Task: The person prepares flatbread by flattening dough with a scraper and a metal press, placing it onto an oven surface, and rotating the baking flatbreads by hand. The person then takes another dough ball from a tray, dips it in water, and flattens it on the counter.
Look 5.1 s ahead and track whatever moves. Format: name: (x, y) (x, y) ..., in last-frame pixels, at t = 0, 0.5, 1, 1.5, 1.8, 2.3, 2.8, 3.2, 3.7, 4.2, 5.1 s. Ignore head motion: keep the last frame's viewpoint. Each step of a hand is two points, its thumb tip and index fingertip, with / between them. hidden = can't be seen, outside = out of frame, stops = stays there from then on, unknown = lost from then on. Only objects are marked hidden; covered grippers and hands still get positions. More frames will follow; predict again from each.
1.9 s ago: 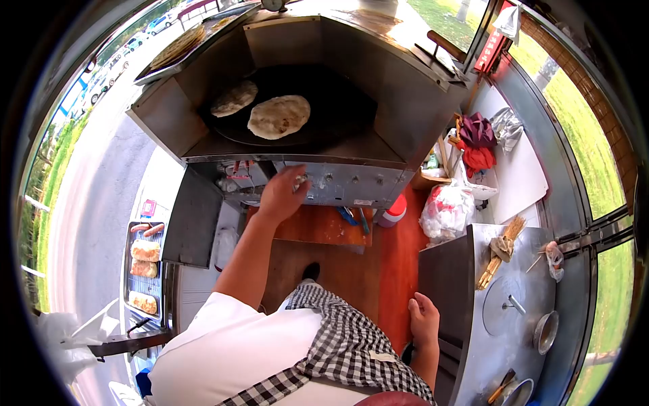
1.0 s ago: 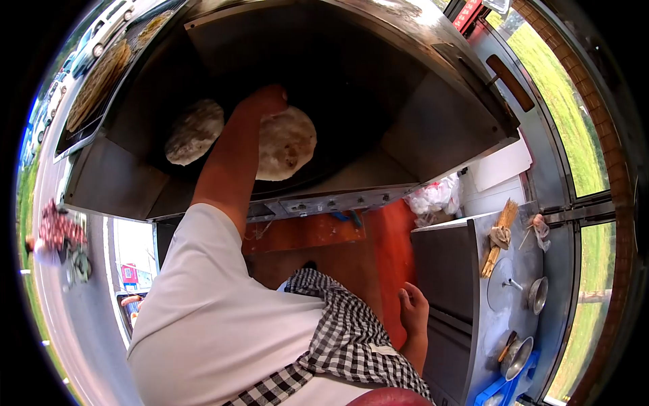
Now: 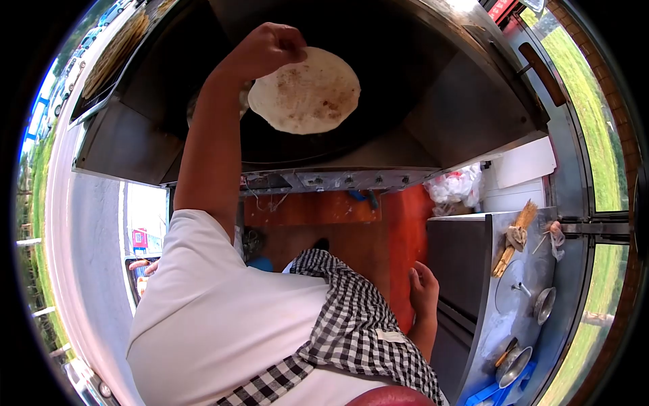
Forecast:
large round flatbread: (304, 91) (288, 115) (297, 112) (316, 113) (324, 111) (331, 107) (340, 98) (340, 98) (340, 98) (340, 98) hidden
left hand: (305, 56)/(302, 53) (255, 128)/(251, 133) (284, 138)/(273, 132) (312, 151)/(302, 135) (310, 150)/(294, 127) (323, 165)/(311, 139) (348, 200)/(345, 172) (363, 240)/(365, 215) (391, 281)/(399, 257) (430, 307)/(441, 292) (463, 321)/(473, 316)
right hand: (411, 270)/(416, 264) (407, 271)/(411, 265) (402, 266)/(407, 259) (401, 273)/(406, 267) (400, 276)/(405, 269) (403, 284)/(408, 277) (419, 297)/(422, 290) (428, 308)/(430, 301) (438, 325)/(441, 318) (457, 348)/(460, 342) (451, 388)/(450, 385)

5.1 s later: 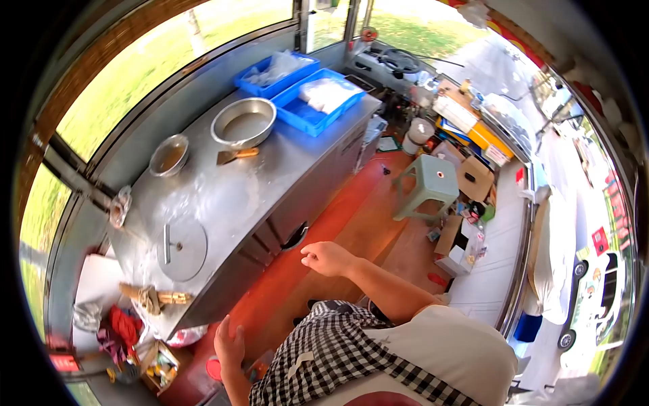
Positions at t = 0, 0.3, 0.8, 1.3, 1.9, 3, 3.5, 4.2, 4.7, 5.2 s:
black smartphone: (359, 82) (359, 82) (359, 82) (359, 82) (359, 82) (359, 82) (359, 82) (362, 81) (394, 73) (406, 66)
left hand: (240, 329)/(227, 317) (245, 300)/(235, 287) (276, 222)/(268, 210) (274, 178)/(267, 169) (278, 148)/(270, 143) (303, 139)/(295, 133) (319, 126)/(311, 121) (327, 113)/(319, 109) (330, 98)/(321, 94) (352, 88)/(344, 85)
right hand: (304, 260)/(304, 252) (328, 244)/(330, 238) (357, 163)/(356, 162) (346, 130)/(347, 131) (346, 87)/(347, 86) (370, 88)/(373, 85) (365, 91)/(376, 81) (368, 89)/(374, 81) (394, 81)/(403, 79) (404, 71)/(412, 72)

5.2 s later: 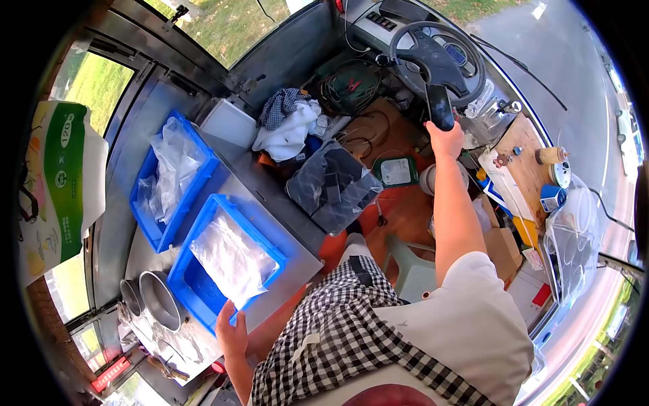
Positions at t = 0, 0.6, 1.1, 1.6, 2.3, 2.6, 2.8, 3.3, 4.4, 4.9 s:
black smartphone: (439, 107) (442, 88) (433, 97) stops
translucent plastic cover sheet: (232, 258) (232, 258) (232, 258) (230, 257) (242, 232) (230, 245) (223, 250) (228, 243) (240, 235) (238, 236)
left hand: (240, 313)/(229, 302) (249, 316)/(238, 306) (230, 325)/(217, 315) (222, 356)/(212, 350) (222, 348)/(209, 341) (226, 347)/(215, 340) (224, 328)/(214, 319) (222, 285)/(218, 280) (245, 269)/(238, 256) (240, 277)/(233, 264)
right hand: (429, 123)/(451, 122) (433, 102)/(466, 106) (299, 199)/(309, 177) (241, 274)/(231, 248) (258, 213)/(253, 202) (236, 233)/(231, 223) (223, 238)/(218, 229) (234, 231)/(228, 222) (242, 241)/(239, 228) (242, 246)/(237, 227)

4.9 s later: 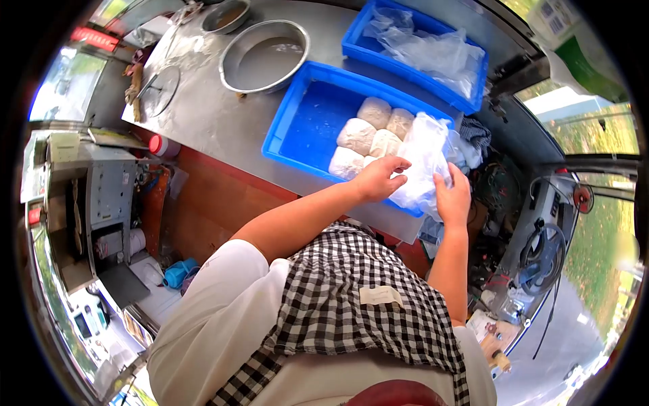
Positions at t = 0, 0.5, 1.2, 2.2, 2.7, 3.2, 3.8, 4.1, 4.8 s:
translucent plastic cover sheet: (426, 158) (402, 152) (404, 133) stops
metal scraper with wooden handle: (241, 95) (241, 95) (235, 79) (222, 75) (259, 72) (304, 84) (376, 149) (353, 167) (363, 146)
left hand: (403, 179)/(408, 165) (231, 113)/(228, 110) (222, 93)/(221, 90) (191, 98)/(201, 108) (239, 73)/(244, 82) (289, 120)/(299, 124) (308, 155)/(306, 149) (312, 159)/(306, 156) (331, 167)/(330, 151)
right hand: (437, 176)/(451, 165) (427, 134)/(443, 124) (315, 124)/(327, 107) (314, 99)/(321, 84) (343, 128)/(354, 116) (321, 125)/(322, 124) (381, 155)/(387, 147) (350, 162)/(355, 157) (357, 137)/(366, 131)

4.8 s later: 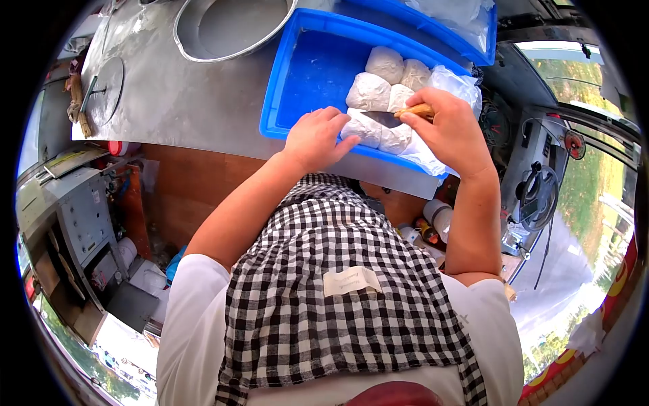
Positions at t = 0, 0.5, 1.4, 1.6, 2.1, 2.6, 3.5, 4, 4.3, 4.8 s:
metal scraper with wooden handle: (398, 116) (386, 106) (380, 108) (378, 102) (377, 108) (374, 108) (368, 105) (398, 103) (423, 135) (416, 143)
left hand: (355, 140)/(348, 119) (357, 156)/(370, 119) (352, 153)/(364, 127) (351, 153)/(362, 130) (350, 154)/(362, 132) (350, 153)/(361, 132) (352, 152)/(361, 129) (355, 154)/(368, 128) (356, 154)/(378, 134) (365, 152)/(381, 139)
right hand: (405, 115)/(413, 106) (395, 106)/(400, 98) (387, 110)/(390, 100) (387, 104)/(390, 95) (382, 112)/(387, 105) (376, 112)/(382, 106) (372, 104)/(374, 98) (408, 99)/(414, 94) (436, 132)/(443, 133) (425, 144)/(432, 142)

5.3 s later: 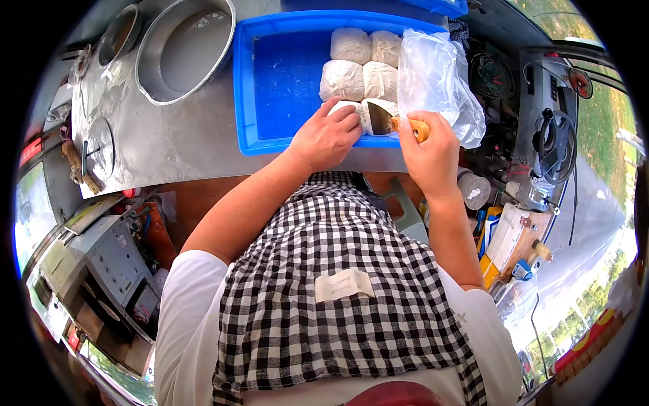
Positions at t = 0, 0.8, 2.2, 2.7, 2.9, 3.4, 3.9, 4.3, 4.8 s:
metal scraper with wooden handle: (394, 123) (382, 123) (361, 119) (321, 89) (293, 73) (218, 60) (212, 25) (203, 35) (147, 40)
white dough ball: (348, 114) (347, 114) (318, 115) (250, 94) (192, 87) (187, 55) (193, 54) (196, 54) (160, 59)
left hand: (349, 143)/(358, 127) (347, 143)/(356, 126) (334, 123)/(305, 106) (225, 75)/(250, 71) (160, 75)/(184, 66) (188, 66)/(182, 42) (180, 52)/(174, 48) (177, 48)/(177, 52) (134, 51)/(154, 45)
right hand: (403, 122)/(413, 118) (385, 120)/(394, 115) (368, 110)/(363, 112) (352, 80)/(346, 77) (325, 64)/(321, 64) (234, 46)/(242, 48) (213, 7)/(225, 14) (204, 19)/(216, 22) (151, 21)/(162, 23)

